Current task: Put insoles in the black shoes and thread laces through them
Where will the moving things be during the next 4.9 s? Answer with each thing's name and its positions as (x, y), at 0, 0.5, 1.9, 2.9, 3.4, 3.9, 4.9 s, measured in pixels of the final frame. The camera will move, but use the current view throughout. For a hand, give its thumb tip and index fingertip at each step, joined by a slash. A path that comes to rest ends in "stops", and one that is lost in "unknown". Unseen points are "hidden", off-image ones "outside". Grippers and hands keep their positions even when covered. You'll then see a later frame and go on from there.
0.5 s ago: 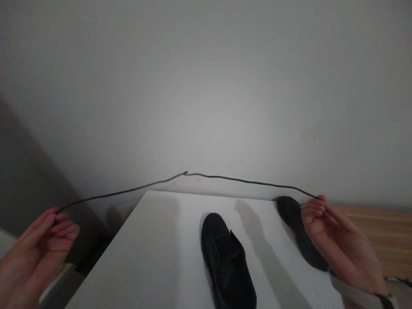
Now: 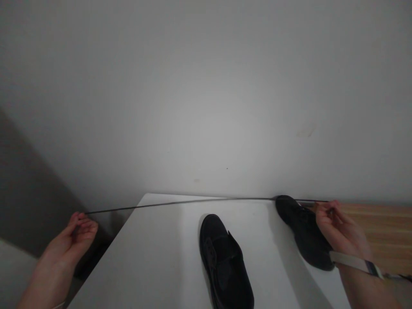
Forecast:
black shoelace: (193, 197) (196, 222) (195, 221) (195, 222) (195, 221) (197, 221) (204, 222)
black shoe: (225, 261) (225, 261) (222, 258) (222, 256) (222, 260) (217, 257) (231, 260)

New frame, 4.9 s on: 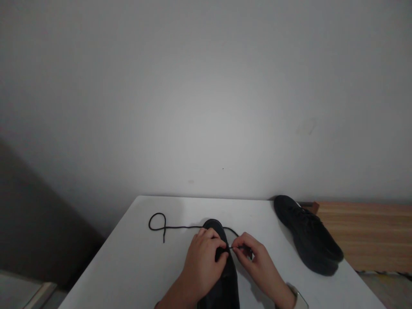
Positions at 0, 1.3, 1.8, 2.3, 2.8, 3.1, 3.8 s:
black shoelace: (198, 227) (202, 243) (196, 234) (230, 252) (200, 227) stops
black shoe: (225, 271) (217, 271) (209, 279) (220, 274) (216, 274) (215, 273) (213, 276)
left hand: (224, 254)/(229, 253) (124, 232)/(128, 228) (182, 257)/(186, 267) (213, 256)/(205, 245) (198, 256)/(203, 250) (197, 258)/(203, 249) (201, 255)/(205, 257)
right hand: (234, 247)/(233, 252) (241, 254)/(234, 246) (235, 266)/(226, 240) (279, 215)/(273, 214) (217, 246)/(212, 248) (217, 250)/(209, 250) (212, 253)/(204, 256)

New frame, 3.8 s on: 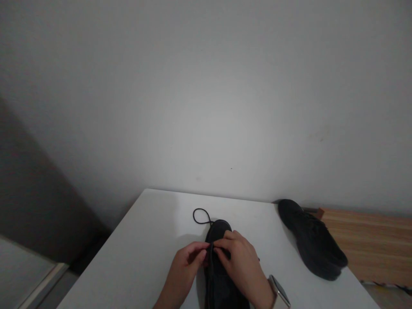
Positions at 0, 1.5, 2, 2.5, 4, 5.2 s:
black shoelace: (210, 223) (218, 248) (220, 247) (235, 262) (261, 211) (269, 212)
right hand: (219, 248)/(211, 250) (274, 214)/(273, 209) (347, 213)/(369, 206) (370, 190)/(341, 188) (291, 134)/(304, 129) (312, 120)/(307, 113)

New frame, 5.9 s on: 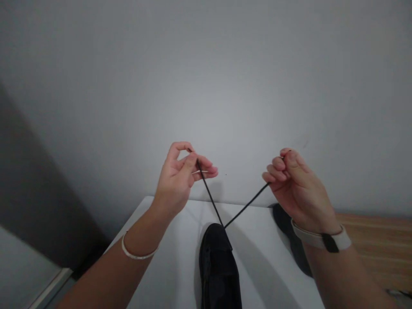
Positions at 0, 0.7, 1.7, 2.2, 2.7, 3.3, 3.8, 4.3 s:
black shoelace: (223, 227) (217, 243) (219, 245) (221, 244) (222, 245) (220, 246) (222, 242) (218, 254)
left hand: (200, 152)/(192, 153) (191, 238)/(193, 240) (205, 252)/(209, 256) (205, 254)/(211, 254) (208, 260)/(217, 253) (205, 259)/(215, 262) (206, 237)/(213, 242) (194, 228)/(193, 238)
right hand: (286, 152)/(283, 156) (256, 231)/(254, 228) (238, 248)/(238, 256) (238, 250)/(238, 258) (236, 252)/(230, 253) (237, 258)/(225, 257) (244, 230)/(240, 238) (254, 227)/(254, 234)

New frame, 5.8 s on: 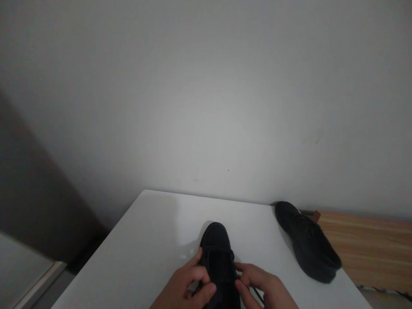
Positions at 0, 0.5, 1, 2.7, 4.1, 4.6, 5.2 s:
black shoelace: (219, 257) (219, 257) (219, 258) (218, 258) (219, 257) (217, 261) (229, 284)
left hand: (212, 287)/(209, 299) (211, 283)/(198, 302) (199, 264)/(198, 270) (212, 292)/(219, 299) (215, 281)/outside (207, 272)/(216, 293) (230, 294)/(235, 301)

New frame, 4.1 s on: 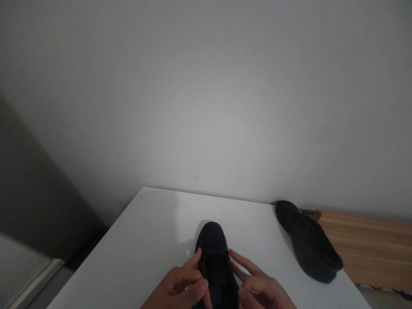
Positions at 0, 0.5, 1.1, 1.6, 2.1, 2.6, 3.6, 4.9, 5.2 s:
black shoelace: (216, 257) (214, 263) (225, 286) (215, 257) (213, 256) (215, 256) (219, 255) stops
left hand: (212, 284)/outside (202, 275)/(213, 295) (226, 297)/(232, 304) (182, 233)/(188, 236) (160, 229)/(163, 221) (197, 264)/(200, 269) (200, 264)/(205, 270) (204, 274)/(210, 262) (198, 269)/(210, 269)

